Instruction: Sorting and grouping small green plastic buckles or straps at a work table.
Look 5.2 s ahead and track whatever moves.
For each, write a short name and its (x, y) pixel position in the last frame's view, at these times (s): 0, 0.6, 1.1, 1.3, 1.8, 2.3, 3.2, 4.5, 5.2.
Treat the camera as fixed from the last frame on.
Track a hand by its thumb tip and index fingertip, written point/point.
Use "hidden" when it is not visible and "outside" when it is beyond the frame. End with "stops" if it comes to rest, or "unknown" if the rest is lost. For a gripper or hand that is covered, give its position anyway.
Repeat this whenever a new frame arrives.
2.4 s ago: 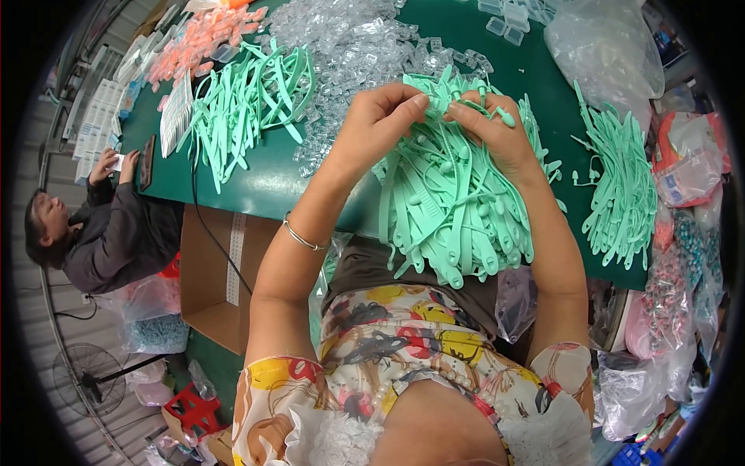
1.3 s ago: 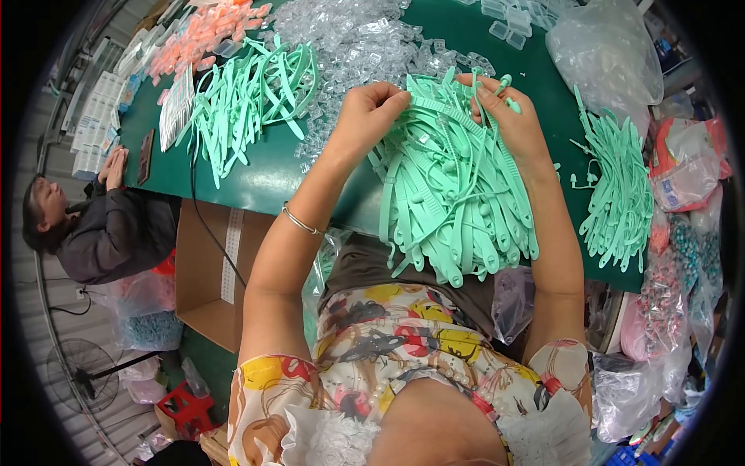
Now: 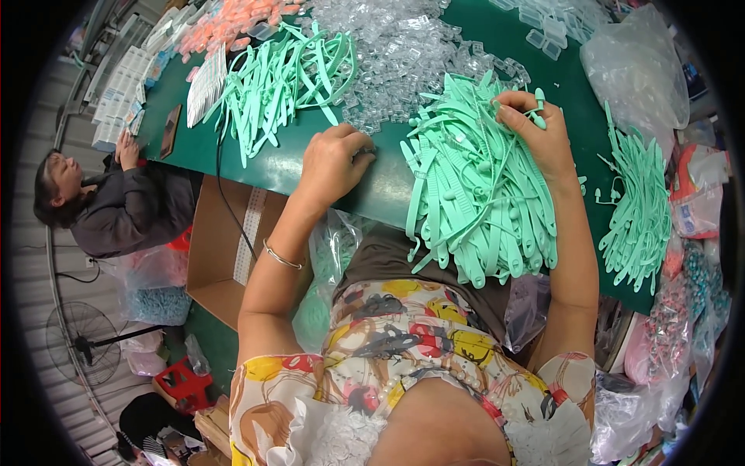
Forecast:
mint green strap: hidden (504, 157) (508, 169) (504, 169) (503, 165) (465, 140) (409, 204) (386, 189) (386, 189)
mint green strap: (536, 111) (523, 123) (518, 125) (517, 125) (516, 128) (501, 138) (424, 263) (447, 273) (428, 263)
small clear plastic buckle: (368, 149) (445, 115) (470, 118) (470, 118) (482, 123) hidden hidden hidden hidden
small clear plastic buckle: hidden hidden hidden hidden hidden hidden hidden (359, 155) (409, 223)
left hand: (369, 157)/(367, 146) (440, 114)/(448, 113) (464, 116)/(469, 115) (465, 117)/(469, 116) (476, 123)/(474, 127) (453, 107)/(452, 116) (438, 129)/(434, 117) (355, 163)/(357, 150) (399, 228)/(399, 214)
right hand: (503, 109)/(497, 102) (488, 127)/(501, 119) (483, 133)/(495, 121) (482, 134)/(495, 122) (479, 135)/(488, 122) (483, 136)/(493, 127) (426, 299)/(413, 286) (416, 307)/(420, 299) (430, 272)/(442, 260)

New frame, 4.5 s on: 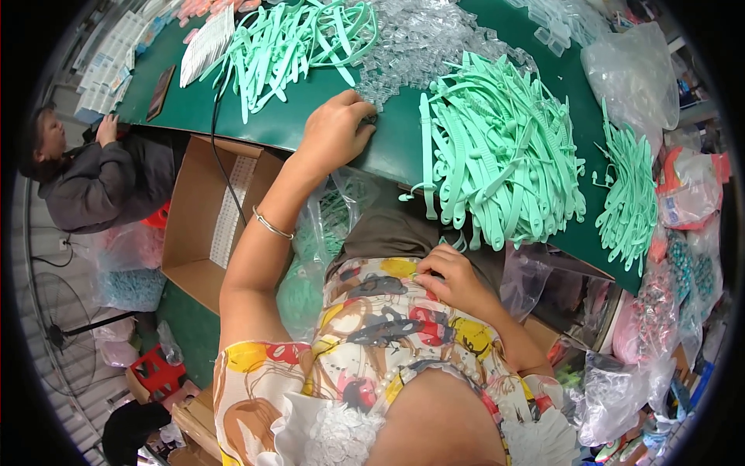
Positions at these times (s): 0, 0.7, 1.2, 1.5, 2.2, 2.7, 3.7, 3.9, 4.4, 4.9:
mint green strap: (454, 242) (456, 220) (457, 212) (457, 202) (473, 221) (573, 113) hidden hidden hidden hidden
small clear plastic buckle: (372, 118) (436, 179) (450, 202) (454, 197) (451, 196) hidden hidden hidden hidden hidden
left hand: (368, 125)/(371, 112) (425, 183)/(427, 168) (439, 203)/(446, 190) (445, 197)/(450, 186) (447, 181)/(440, 192) (466, 157)/(446, 112) (508, 109)/(488, 71) (516, 110)/(497, 71) (507, 110)/(489, 69) (502, 108)/(488, 66)
right hand: (421, 278)/(427, 269) (458, 229)/(468, 217) (461, 212)/(473, 204) (457, 212)/(471, 202) (464, 230)/(479, 220) (573, 130)/(572, 123) (539, 107)/(542, 96) (547, 112)/(554, 99) (551, 120)/(573, 94) (536, 140)/(565, 116)

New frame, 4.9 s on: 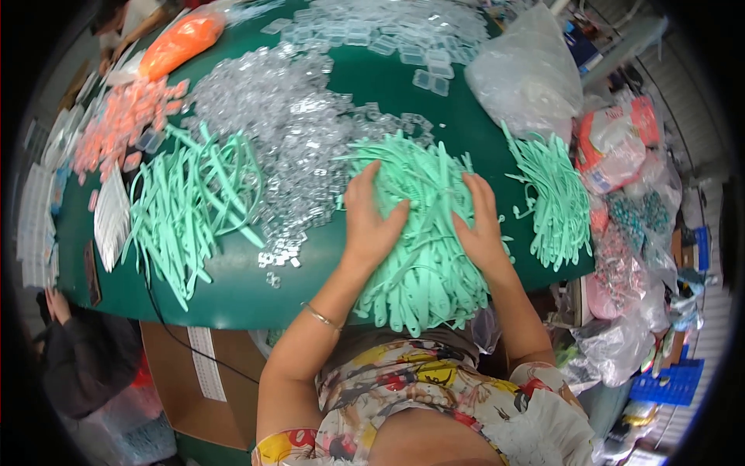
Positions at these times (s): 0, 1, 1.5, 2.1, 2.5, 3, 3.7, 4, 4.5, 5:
bunch of mint green straps: hidden hidden hidden hidden hidden hidden hidden (240, 200) (215, 202) (210, 208)
left hand: (406, 205)/(378, 164) (298, 240)/(290, 221) (298, 249)/(294, 239) (275, 271)/(263, 259) (279, 271)/(269, 264) (271, 271)/(264, 261) (221, 232)/(219, 224) (218, 233)/(214, 225) (204, 243)/(198, 235) (202, 245)/(195, 236)
right hand: (448, 216)/(469, 176) (520, 214)/(522, 206) (529, 191)/(531, 174) (514, 211)/(512, 202) (504, 214)/(502, 208) (505, 215)/(504, 208) (487, 182)/(483, 173) (264, 179)/(251, 182) (222, 190)/(216, 187) (222, 199)/(209, 198)

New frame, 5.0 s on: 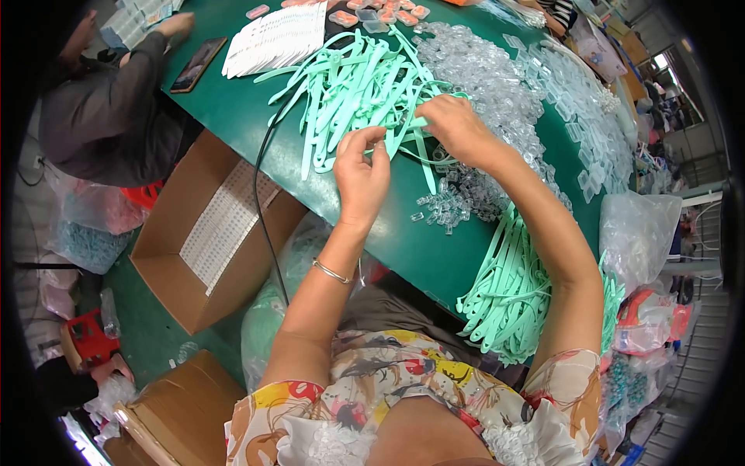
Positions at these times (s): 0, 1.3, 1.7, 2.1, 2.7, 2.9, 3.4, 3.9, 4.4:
bunch of mint green straps: (417, 126) (538, 74) (509, 123) (535, 123) (472, 147) (470, 142) (471, 149) (527, 93) (485, 137)
left hand: (380, 143)/(384, 132) (469, 141)/(456, 135) (472, 126)/(465, 125) (437, 105)/(434, 100) (388, 132)/(388, 124) (392, 127)/(390, 121) (393, 138)/(393, 131) (432, 129)/(427, 122) (450, 114)/(443, 113)
right hand: (426, 128)/(419, 117) (571, 29)/(568, 46) (478, 100)/(480, 110) (524, 76)/(514, 73) (436, 164)/(427, 163) (434, 169)/(431, 166) (439, 176)/(434, 171) (534, 48)/(523, 43) (456, 123)/(451, 102)

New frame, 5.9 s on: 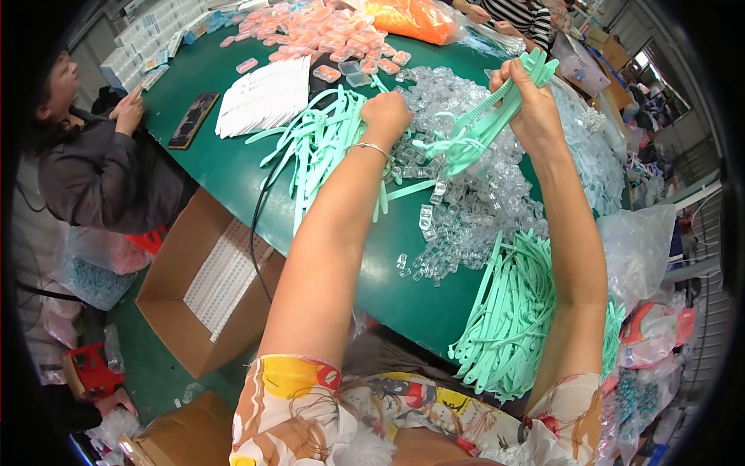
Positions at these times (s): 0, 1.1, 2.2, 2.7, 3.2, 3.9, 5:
bunch of mint green straps: (489, 119) (475, 159) (418, 201) (420, 184) (442, 150) (445, 138) (440, 138)
left hand: (408, 115)/(394, 110) (469, 149)/(463, 152) (326, 204)/(325, 198) (330, 200)/(328, 195) (363, 198)/(363, 187) (390, 195)/(393, 192) (417, 115)/(415, 113)
right hand: (517, 60)/(501, 73) (473, 97)/(448, 107) (391, 182)/(371, 183) (395, 180)/(386, 169) (415, 104)/(414, 100) (441, 83)/(435, 84) (427, 86)/(424, 84)

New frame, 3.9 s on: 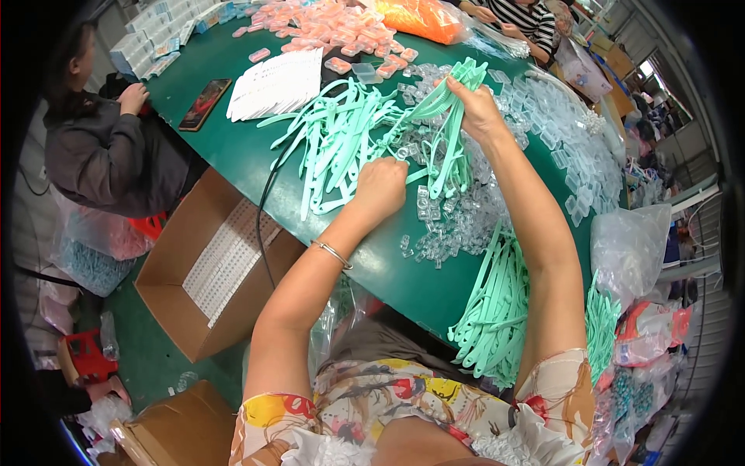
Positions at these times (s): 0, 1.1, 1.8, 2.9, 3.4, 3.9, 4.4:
bunch of mint green straps: (449, 128) (445, 128) (440, 133) (461, 97) (417, 163) (397, 169) (402, 165)
left hand: (395, 181)/(398, 178) (424, 106)/(422, 104) (419, 104)/(424, 107) (415, 201)/(415, 185) (348, 201)/(348, 193) (319, 196)/(319, 189) (324, 201)/(325, 193)
right hand: (448, 77)/(441, 78) (435, 80)/(431, 77) (427, 86)/(419, 82) (467, 43)/(462, 39) (385, 179)/(378, 179) (366, 164)/(348, 151) (362, 167)/(357, 165)

